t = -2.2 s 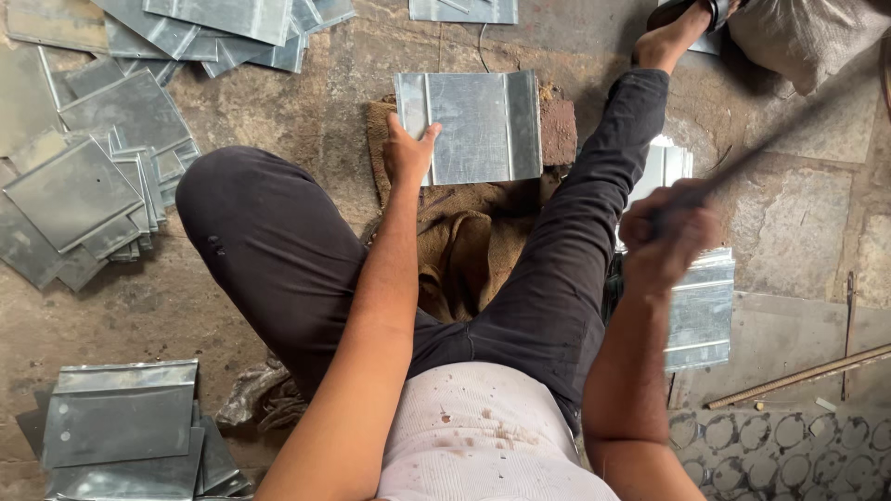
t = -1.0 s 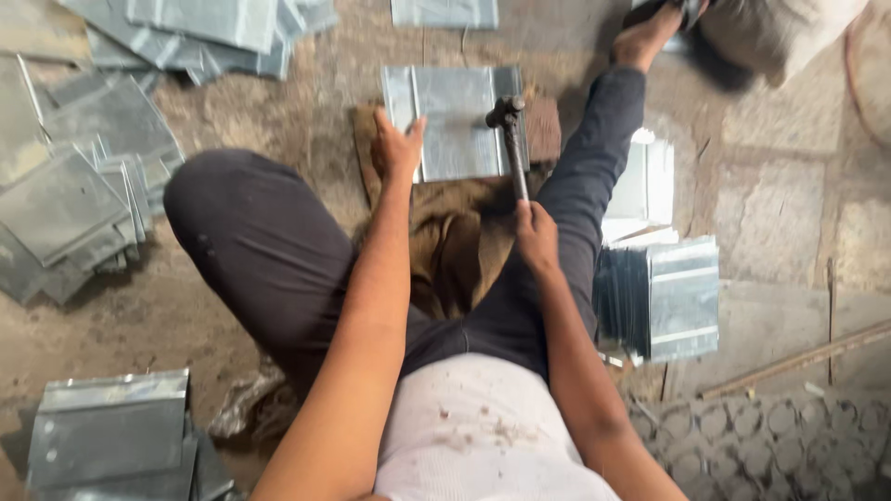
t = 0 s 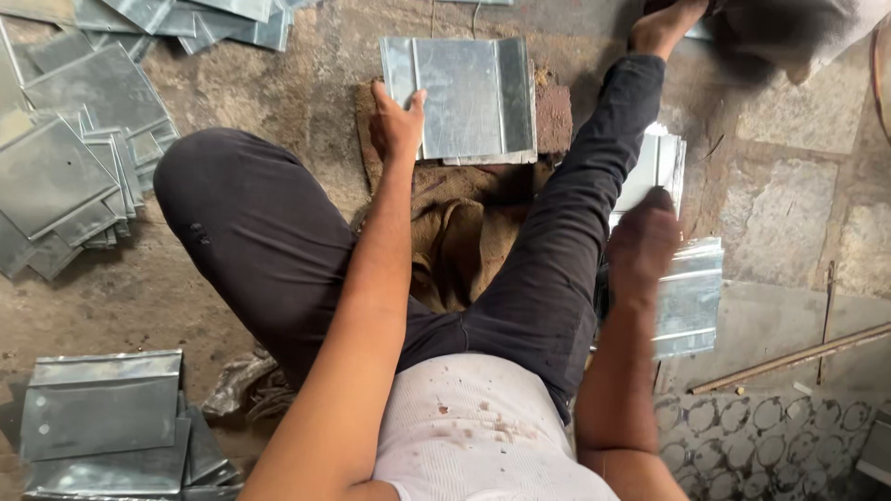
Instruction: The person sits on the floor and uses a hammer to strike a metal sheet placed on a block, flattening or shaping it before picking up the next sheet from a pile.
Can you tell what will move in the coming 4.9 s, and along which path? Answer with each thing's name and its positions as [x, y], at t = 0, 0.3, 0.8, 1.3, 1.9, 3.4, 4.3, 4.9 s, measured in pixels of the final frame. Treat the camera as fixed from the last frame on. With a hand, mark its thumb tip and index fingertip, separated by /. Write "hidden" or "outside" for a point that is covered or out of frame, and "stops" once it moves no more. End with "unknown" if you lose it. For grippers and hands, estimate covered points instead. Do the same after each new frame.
ridged galvanized metal sheet: [459, 97] [461, 90] [463, 91] [452, 95] [446, 96] [447, 93] [444, 118] [449, 114]
metal-handled hammer: [696, 139] [738, 273] [781, 201] [535, 162] [534, 182] [553, 188] [544, 181] [547, 100]
left hand: [420, 94]/[385, 92] [424, 86]/[393, 90] [424, 89]/[389, 88] [410, 94]/[375, 93] [412, 98]/[380, 99] [402, 122]/[378, 112] [408, 128]/[358, 101] [413, 123]/[368, 100]
right hand: [654, 220]/[649, 200] [624, 240]/[619, 221] [669, 251]/[657, 230] [536, 215]/[527, 228] [541, 233]/[531, 247] [536, 212]/[534, 221] [529, 192]/[541, 174] [535, 140]/[564, 105]

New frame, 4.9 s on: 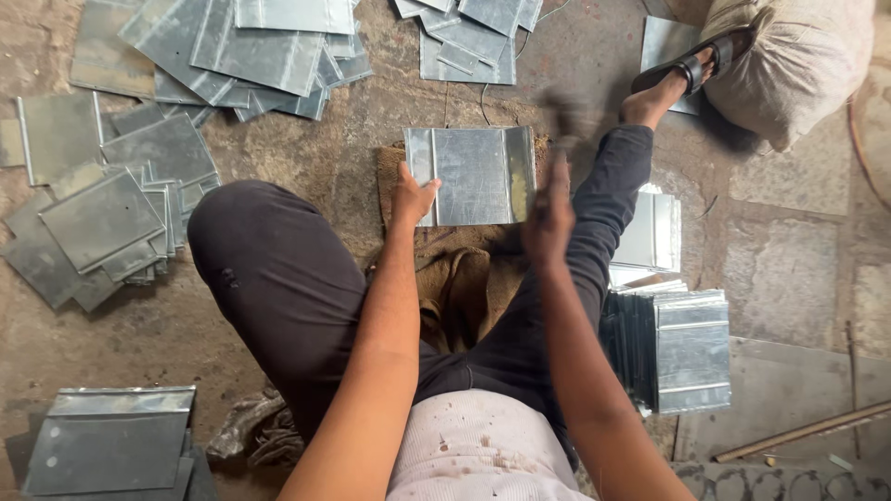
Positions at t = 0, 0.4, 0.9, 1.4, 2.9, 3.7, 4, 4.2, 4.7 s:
ridged galvanized metal sheet: [471, 175] [476, 174] [475, 154] [499, 152] [464, 143] [485, 156] [472, 155] [464, 151] [465, 148]
metal-handled hammer: [555, 160] [585, 126] [543, 200] [508, 230] [570, 246] [565, 233] [555, 225] [549, 219] [579, 212]
left hand: [438, 183]/[399, 165] [443, 181]/[407, 165] [434, 160]/[420, 152] [453, 166]/[436, 152] [430, 158]/[401, 150] [444, 150]/[406, 122] [423, 152]/[395, 127] stops
right hand: [546, 194]/[570, 164] [558, 177]/[594, 140] [533, 243]/[554, 207] [508, 259]/[520, 227] [540, 261]/[555, 263] [536, 253]/[547, 252] [541, 249]/[551, 241] [545, 253]/[541, 247] [565, 247]/[558, 258]

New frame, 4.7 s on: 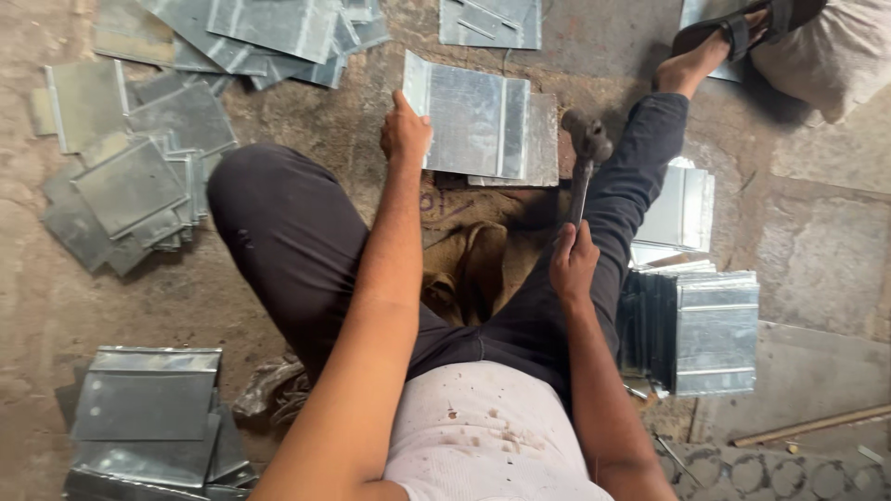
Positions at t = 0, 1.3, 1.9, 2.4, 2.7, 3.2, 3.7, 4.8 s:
ridged galvanized metal sheet: [468, 121] [471, 130] [477, 129] [466, 115] [473, 123] [489, 133] [486, 129] [487, 125]
metal-handled hammer: [581, 188] [567, 149] [583, 131] [554, 185] [544, 201] [540, 221] [785, 393] [594, 192]
left hand: [424, 119]/[400, 99] [427, 128]/[404, 106] [430, 131]/[412, 111] [425, 124]/[407, 110] [440, 135]/[412, 118] [456, 141]/[429, 120] [454, 138]/[419, 121] [453, 139]/[421, 120]
right hand: [565, 224]/[558, 235] [575, 176]/[566, 193] [574, 164]/[569, 170] [559, 218]/[557, 231] [543, 226]/[542, 242] [532, 256]/[536, 268] [702, 321]/[666, 277] [598, 240]/[580, 261]

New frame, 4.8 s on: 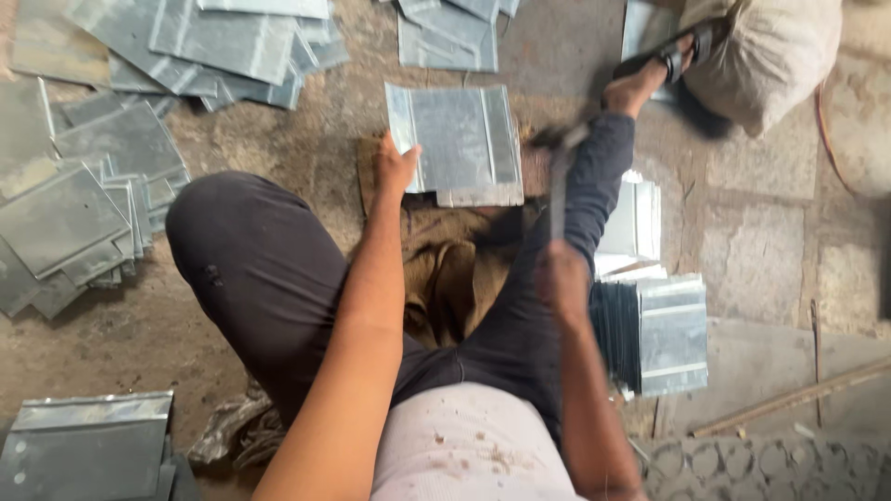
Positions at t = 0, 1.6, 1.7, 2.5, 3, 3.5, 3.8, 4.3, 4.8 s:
ridged galvanized metal sheet: [451, 138] [452, 144] [452, 146] [454, 144] [457, 156] stops
metal-handled hammer: [558, 202] [688, 160] [803, 268] [781, 270] [682, 151] [526, 201] [776, 220] [556, 168] [535, 200]
right hand: [564, 248]/[547, 269] [650, 247]/[642, 220] [769, 289]/[739, 255] [726, 275]/[708, 226] [662, 205]/[626, 211] [532, 228]/[523, 246] [708, 247]/[665, 232] [555, 218]/[545, 227] [534, 227]/[528, 228]

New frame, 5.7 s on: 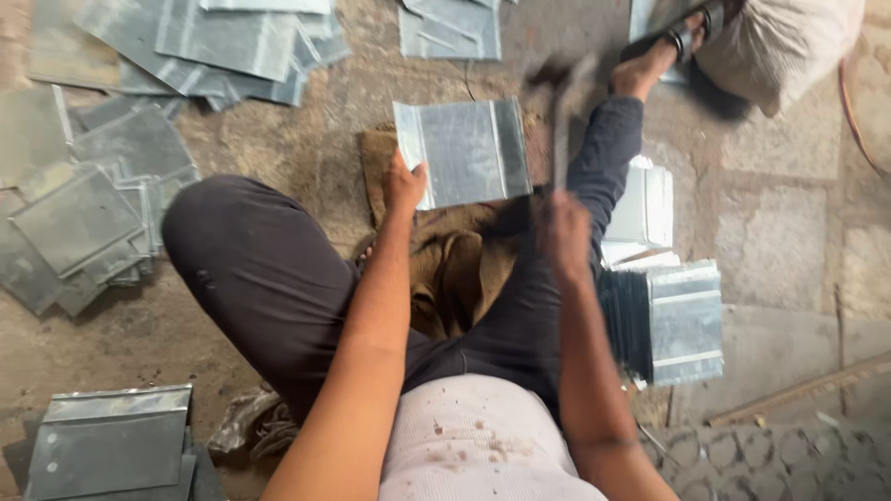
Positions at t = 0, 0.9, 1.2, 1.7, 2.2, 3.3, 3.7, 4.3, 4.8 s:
ridged galvanized metal sheet: [462, 153] [470, 161] [465, 162] [468, 173] [467, 177] [470, 188] [469, 190] [476, 170] [478, 176]
metal-handled hammer: [560, 146] [645, 139] [722, 248] [711, 170] [515, 175] [595, 194] [605, 192] [675, 223] [641, 101]
left hand: [422, 166]/[391, 150] [438, 163]/[405, 154] [429, 162]/[394, 151] [431, 169]/[399, 154] [430, 173]/[403, 160] [440, 180]/[423, 169] [440, 176]/[417, 163] [436, 164]/[406, 146] [438, 172]/[408, 158]
right hand: [563, 200]/[549, 223] [642, 203]/[607, 207] [640, 230]/[625, 203] [685, 222]/[651, 202] [525, 209]/[522, 226] [590, 246]/[622, 200] [582, 253]/[615, 214] [603, 246]/[627, 225] [608, 182]/[646, 141]

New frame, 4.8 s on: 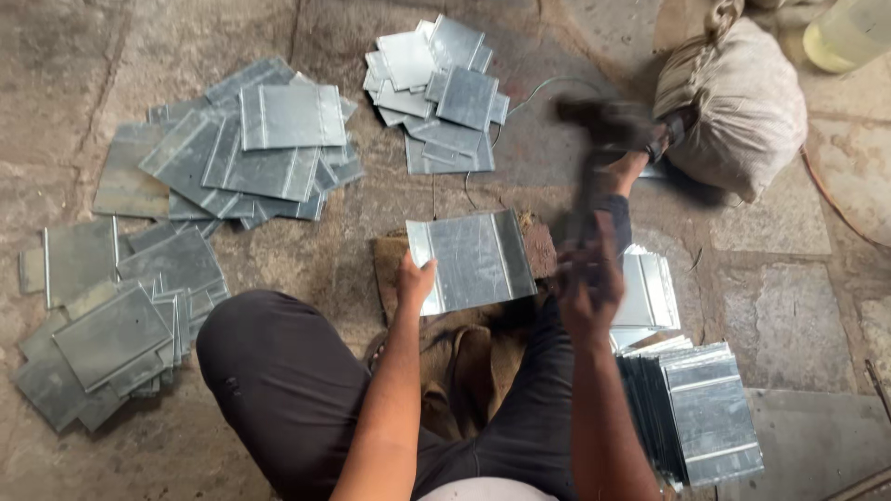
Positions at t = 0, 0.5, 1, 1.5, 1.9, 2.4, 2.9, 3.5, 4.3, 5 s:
ridged galvanized metal sheet: [471, 262] [464, 262] [468, 250] [464, 251] [463, 250] [460, 249] [460, 246] [457, 242] [450, 236] [443, 230]
metal-handled hammer: [592, 188] [515, 224] [535, 230] [633, 215] [528, 219] [505, 253] [704, 271] [665, 220] [642, 243] [681, 267]
left hand: [434, 261]/[406, 251] [431, 260]/[404, 248] [431, 254]/[408, 244] [427, 250]/[400, 240] [426, 250]/[408, 243] [424, 247]/[399, 237] [420, 247]/[394, 237] [417, 243]/[392, 233] [411, 239]/[386, 230] [405, 233]/[378, 225]
right hand: [578, 253]/[603, 218] [519, 254]/[525, 224] [531, 271]/[544, 238] [574, 264]/[597, 243] [535, 265]/[543, 234] [517, 285]/[523, 257] [613, 296]/[608, 281] [616, 288]/[645, 266] [606, 304]/[627, 275] [621, 315]/[652, 287]

